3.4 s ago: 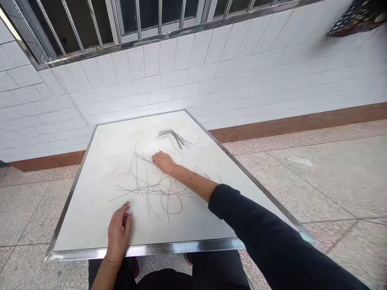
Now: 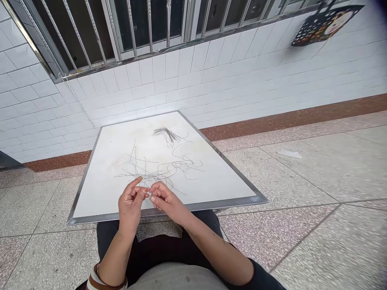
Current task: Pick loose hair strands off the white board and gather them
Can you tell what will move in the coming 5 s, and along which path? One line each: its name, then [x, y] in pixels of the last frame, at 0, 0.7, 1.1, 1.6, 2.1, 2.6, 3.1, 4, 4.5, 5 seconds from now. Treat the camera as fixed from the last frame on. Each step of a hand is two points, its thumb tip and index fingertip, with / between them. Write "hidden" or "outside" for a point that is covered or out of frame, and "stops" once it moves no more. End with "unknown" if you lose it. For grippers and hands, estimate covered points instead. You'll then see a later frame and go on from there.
thin dark strand: [148, 193] [150, 194] [153, 198] [158, 204] [154, 205] [158, 190] [158, 193] [158, 190] [157, 189] [153, 191]
left hand: [146, 189]/[141, 177] [148, 190]/[144, 176] [149, 191]/[147, 177] [155, 198]/[151, 180] [152, 204]/[154, 185] [134, 188]/[133, 175] [153, 194]/[159, 177] [152, 188]/[157, 174] [154, 185]/[157, 171] [149, 188]/[151, 172]
right hand: [151, 196]/[152, 193] [153, 190]/[151, 188] [156, 190]/[151, 186] [162, 191]/[156, 194] [164, 197]/[156, 200] [170, 188]/[163, 187] [165, 195]/[157, 194] [163, 193]/[158, 187] [161, 193]/[157, 192] [158, 196]/[153, 195]

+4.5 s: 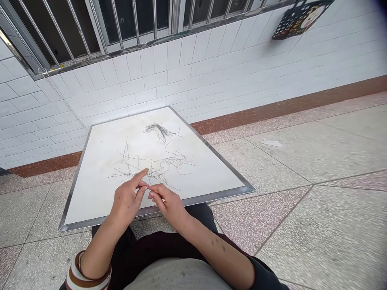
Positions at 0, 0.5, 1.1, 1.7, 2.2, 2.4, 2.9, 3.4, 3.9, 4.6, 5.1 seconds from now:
thin dark strand: [149, 188] [145, 190] [142, 188] [147, 187] [139, 188] [140, 190] [140, 196] [140, 198] [137, 201] [144, 189] [154, 153]
left hand: [146, 185]/[148, 170] [141, 188]/[143, 172] [134, 181]/[132, 168] [122, 179]/[120, 167] [135, 184]/[132, 171] [135, 186]/[132, 174] [136, 190]/[132, 177] [133, 191]/[129, 178] [126, 191]/[122, 179] [129, 181]/[124, 169] [110, 188]/[109, 183]
right hand: [153, 192]/[149, 192] [151, 195]/[145, 195] [155, 196]/[149, 195] [177, 198]/[171, 198] [147, 196]/[143, 192] [147, 199]/[144, 193] [149, 202]/[143, 198] [150, 205]/[147, 205] [151, 210]/[149, 212] [157, 202]/[155, 203] [162, 163]/[160, 166]

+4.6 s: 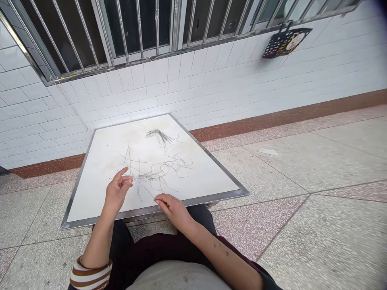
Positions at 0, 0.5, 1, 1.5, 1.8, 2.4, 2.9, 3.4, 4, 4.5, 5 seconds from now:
thin dark strand: [145, 188] [155, 156] [158, 141] hidden hidden hidden hidden hidden hidden hidden hidden
thin dark strand: hidden hidden hidden hidden hidden [168, 172] [162, 180] [175, 180] [167, 213] [164, 213] [167, 216]
left hand: [132, 179]/[127, 169] [112, 188]/[111, 183] [110, 191]/[110, 187] [110, 191]/[109, 187] [110, 191]/[108, 186] [108, 192]/[108, 186] [108, 193]/[108, 186] [107, 192]/[107, 186] [145, 202]/[150, 190] [152, 214]/[154, 200] [160, 220]/[158, 205]
right hand: [157, 200]/[155, 202] [162, 165]/[161, 168] [158, 148]/[160, 148] [162, 158]/[160, 160] [170, 176]/[166, 175] [173, 175]/[171, 177] [166, 180]/[165, 183] [183, 185]/[179, 185] [174, 215]/[171, 216] [166, 214]/[160, 213] [170, 215]/[166, 216]

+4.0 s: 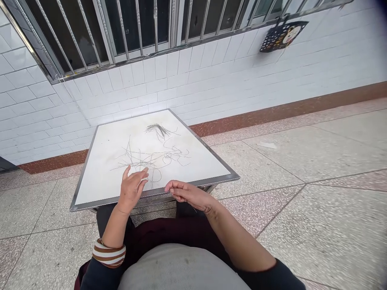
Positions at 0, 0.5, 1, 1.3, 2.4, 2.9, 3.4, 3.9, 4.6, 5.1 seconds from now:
thin dark strand: [163, 188] [161, 190] [164, 192] [165, 192] [164, 190] [161, 190] [156, 192] [152, 194] [151, 192] [150, 195]
left hand: [144, 180]/[149, 170] [151, 190]/[153, 180] [157, 193]/[156, 183] [160, 195]/[158, 184] [161, 192]/[159, 181] [155, 189]/[154, 177] [151, 187]/[149, 177] [136, 184]/[134, 176] [129, 184]/[126, 174] [135, 186]/[133, 178]
right hand: [169, 189]/[167, 192] [163, 191]/[158, 190] [166, 191]/[163, 193] [167, 191]/[164, 194] [167, 191]/[163, 192] [165, 193]/[160, 193] [162, 197]/[157, 198] [168, 205]/[165, 208] [173, 200]/[168, 195] [165, 204]/[160, 204]

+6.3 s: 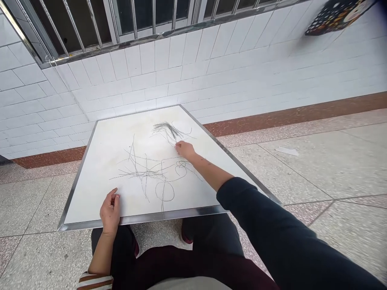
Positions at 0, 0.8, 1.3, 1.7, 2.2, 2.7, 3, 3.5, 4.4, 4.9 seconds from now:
long looped strand: [164, 192] [164, 192] [163, 190] [163, 193] [168, 193] [174, 206] [179, 204] [191, 248] outside [202, 256]
left hand: [117, 196]/[116, 190] [116, 197]/[116, 190] [157, 209]/[144, 187] [155, 201]/[149, 182] [164, 207]/[164, 188] [164, 206]/[155, 188] [172, 225]/[158, 196] [195, 257]/[179, 214] [191, 279]/[186, 235] [210, 254]/[191, 205]
right hand: [175, 147]/[175, 146] [171, 201]/[169, 200] [168, 194]/[167, 195] [169, 193]/[165, 193] [181, 194]/[173, 193] [189, 217]/[179, 215] [207, 215]/[203, 199] [194, 237]/[191, 238] [211, 264]/[198, 260] [210, 247]/[201, 248]

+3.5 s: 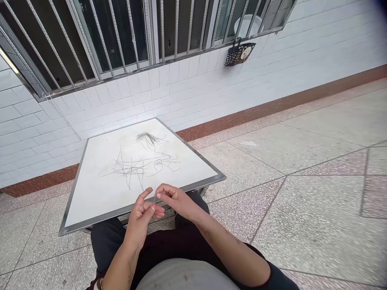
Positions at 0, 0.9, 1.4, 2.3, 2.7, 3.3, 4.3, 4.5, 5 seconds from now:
long looped strand: [155, 201] [170, 226] [158, 201] [161, 205] [168, 215] [160, 198] [154, 207] stops
left hand: [155, 202]/[151, 188] [153, 214]/[154, 198] [160, 195]/[154, 177] [158, 204]/[156, 186] [152, 206]/[151, 190] [163, 198]/[157, 178] [161, 194]/[157, 177] [161, 194]/[155, 176] [159, 192]/[152, 177]
right hand: [156, 194]/[157, 198] [164, 204]/[160, 208] [163, 195]/[161, 199] [166, 200]/[163, 202] [167, 199]/[164, 202] [165, 197]/[163, 199] [162, 193]/[159, 196] [162, 193]/[160, 191] [164, 193]/[158, 195]

